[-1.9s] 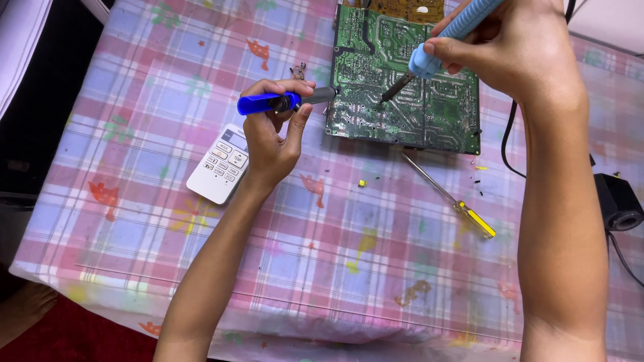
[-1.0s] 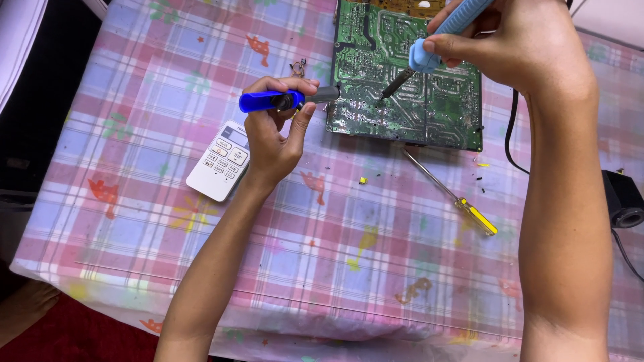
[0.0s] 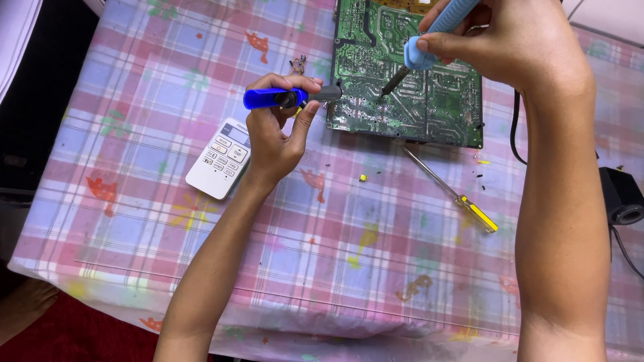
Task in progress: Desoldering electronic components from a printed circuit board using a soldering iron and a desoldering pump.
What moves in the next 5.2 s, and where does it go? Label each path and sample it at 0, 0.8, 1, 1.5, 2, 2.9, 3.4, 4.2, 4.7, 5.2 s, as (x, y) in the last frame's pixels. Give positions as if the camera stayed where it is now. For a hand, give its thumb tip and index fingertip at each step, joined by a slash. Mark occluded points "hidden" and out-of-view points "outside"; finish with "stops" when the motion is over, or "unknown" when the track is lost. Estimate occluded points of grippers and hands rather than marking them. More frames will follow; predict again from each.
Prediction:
light blue soldering iron: (434, 35) (481, 121) (486, 120) (480, 119) (479, 121) (431, 160) (426, 161) (467, 151) (475, 151) (480, 151)
blue and silver desoldering pump: (298, 97) (305, 100) (307, 100) (307, 100) (306, 99) (307, 97) (309, 100) (311, 110) (326, 118) (331, 123)
left hand: (313, 103)/(292, 87) (321, 108)/(301, 91) (322, 107)/(304, 92) (321, 107)/(301, 91) (321, 108)/(299, 91) (322, 102)/(302, 87) (325, 103)/(305, 88) (330, 114)/(304, 97) (341, 123)/(322, 103) (348, 133)/(328, 111)
right hand: (426, 49)/(430, 35) (492, 117)/(492, 116) (501, 114)/(500, 117) (495, 115)/(493, 116) (493, 117)/(490, 118) (428, 170)/(426, 167) (421, 173)/(418, 173) (468, 156)/(477, 152) (479, 158)/(485, 154) (487, 156)/(493, 153)

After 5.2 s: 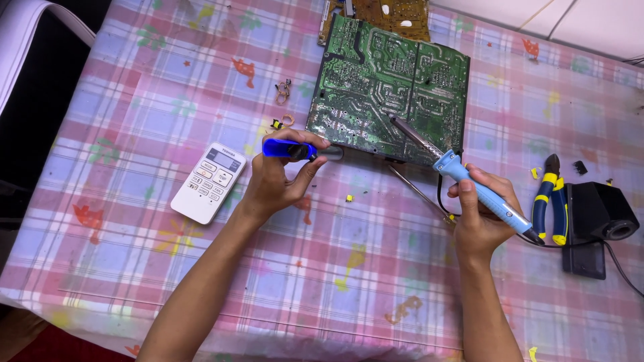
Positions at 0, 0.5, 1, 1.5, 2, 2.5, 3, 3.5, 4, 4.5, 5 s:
light blue soldering iron: (460, 174) (471, 175) (483, 180) (469, 200) (470, 192) (475, 187) (475, 185) (475, 185) (478, 194) (466, 203) (435, 225)
blue and silver desoldering pump: (308, 152) (332, 170) (325, 174) (322, 169) (339, 179) (340, 179) (341, 179) (343, 180) stops
left hand: (325, 160)/(304, 141) (345, 179)/(327, 164) (345, 178)/(337, 162) (344, 174)/(324, 166) (357, 184)/(345, 176) (359, 186)/(345, 179) (359, 188)/(343, 180) (361, 190)/(347, 180) (355, 196)/(342, 182) (353, 194)/(342, 180) (362, 191)/(347, 178)
right hand: (467, 179)/(472, 176) (479, 180)/(485, 178) (503, 182)/(501, 180) (482, 204)/(483, 200) (487, 195)/(485, 191) (494, 187)/(489, 185) (492, 184)/(490, 181) (490, 182)/(490, 180) (494, 199)/(498, 199) (481, 206)/(482, 204) (433, 236)/(432, 234)

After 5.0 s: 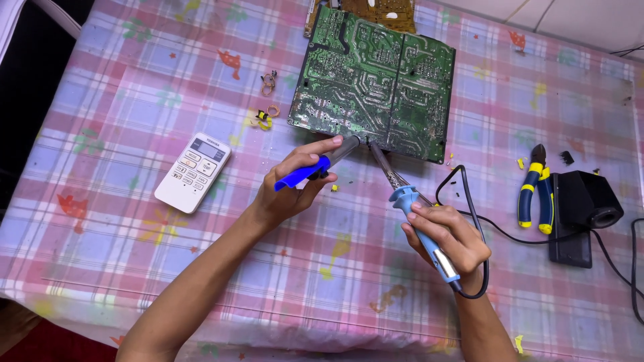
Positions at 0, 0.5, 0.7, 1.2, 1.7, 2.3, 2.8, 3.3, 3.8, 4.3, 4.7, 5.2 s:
right hand: (409, 219)/(408, 218) (407, 221)/(407, 220) (416, 215)/(422, 210) (420, 214)/(429, 208) (417, 214)/(426, 210) (410, 216)/(417, 211) (418, 211)/(424, 209) (407, 216)/(412, 218) (404, 220)/(405, 222) (410, 220)/(406, 222) (411, 222)/(407, 224) (405, 223)/(401, 225)

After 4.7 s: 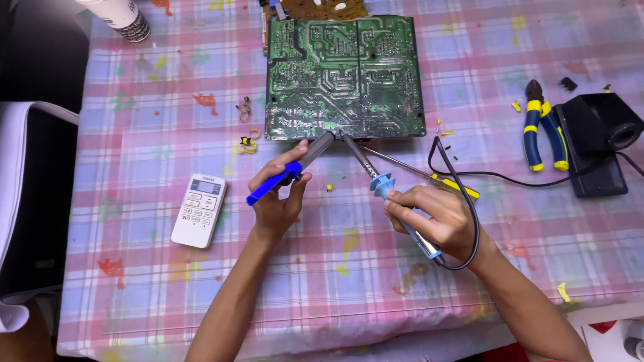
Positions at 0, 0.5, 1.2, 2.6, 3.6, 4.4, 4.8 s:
light blue soldering iron: (390, 195) (386, 195) (408, 177) (404, 185) (432, 138) (435, 105) (432, 92)
blue and silver desoldering pump: (294, 168) (290, 166) (293, 170) (289, 168) (281, 167) stops
left hand: (309, 173)/(286, 166) (309, 171)/(285, 163) (308, 179)/(286, 171) (305, 178)/(283, 167) (296, 174)/(270, 165) stops
right hand: (392, 204)/(388, 207) (390, 206)/(387, 208) (412, 179)/(425, 179) (401, 195)/(410, 188) (439, 127)/(450, 136) (441, 88)/(452, 86) (443, 88)/(441, 80)

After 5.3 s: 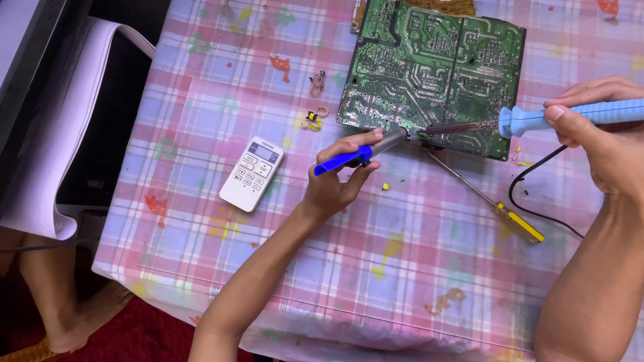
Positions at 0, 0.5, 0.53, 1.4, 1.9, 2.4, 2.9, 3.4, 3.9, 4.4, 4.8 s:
light blue soldering iron: (528, 121) (528, 119) (527, 119) (530, 119) (515, 90) (499, 82) (504, 86) (506, 91) (545, 110) (632, 122) (600, 135)
blue and silver desoldering pump: (364, 152) (364, 153) (363, 153) (366, 153) (364, 153) (365, 154) (366, 155) (368, 155) (384, 156) (433, 91) (381, 87)
left hand: (376, 166)/(363, 151) (376, 166)/(358, 150) (376, 166)/(358, 150) (376, 166)/(362, 151) (375, 166)/(357, 148) (377, 168)/(357, 147) (377, 168)/(358, 148) (379, 170)/(360, 151) (394, 169)/(383, 152) (445, 106)/(449, 49) (398, 96)/(394, 75)
right hand: (547, 104)/(555, 102) (561, 100)/(566, 100) (561, 100)/(566, 100) (565, 98)/(567, 99) (524, 67)/(545, 65) (500, 67)/(516, 55) (509, 71)/(521, 59) (512, 76)/(524, 69) (581, 90)/(590, 92) outside outside

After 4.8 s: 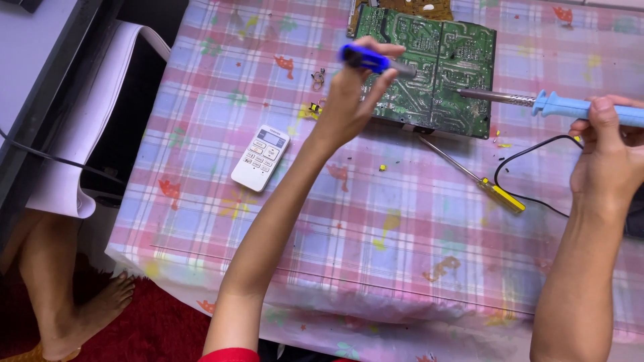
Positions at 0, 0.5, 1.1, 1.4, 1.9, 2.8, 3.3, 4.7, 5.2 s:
light blue soldering iron: (562, 107) (518, 132) (516, 137) (511, 137) (508, 138) stops
blue and silver desoldering pump: (379, 63) (291, 107) (303, 108) (290, 103) (299, 95) (322, 110) (325, 113) (320, 123) (328, 117)
left hand: (394, 70)/(389, 53) (256, 104)/(295, 119) (296, 99)/(277, 102) (280, 93)/(265, 92) (300, 89)/(288, 69) (297, 92)/(306, 91) (300, 93)/(312, 92) (306, 127)/(330, 140) (325, 118)/(303, 119)
right hand: (601, 100)/(606, 101) (550, 131)/(553, 134) (549, 136)/(554, 137) (543, 136)/(549, 136) (539, 135)/(544, 140) stops

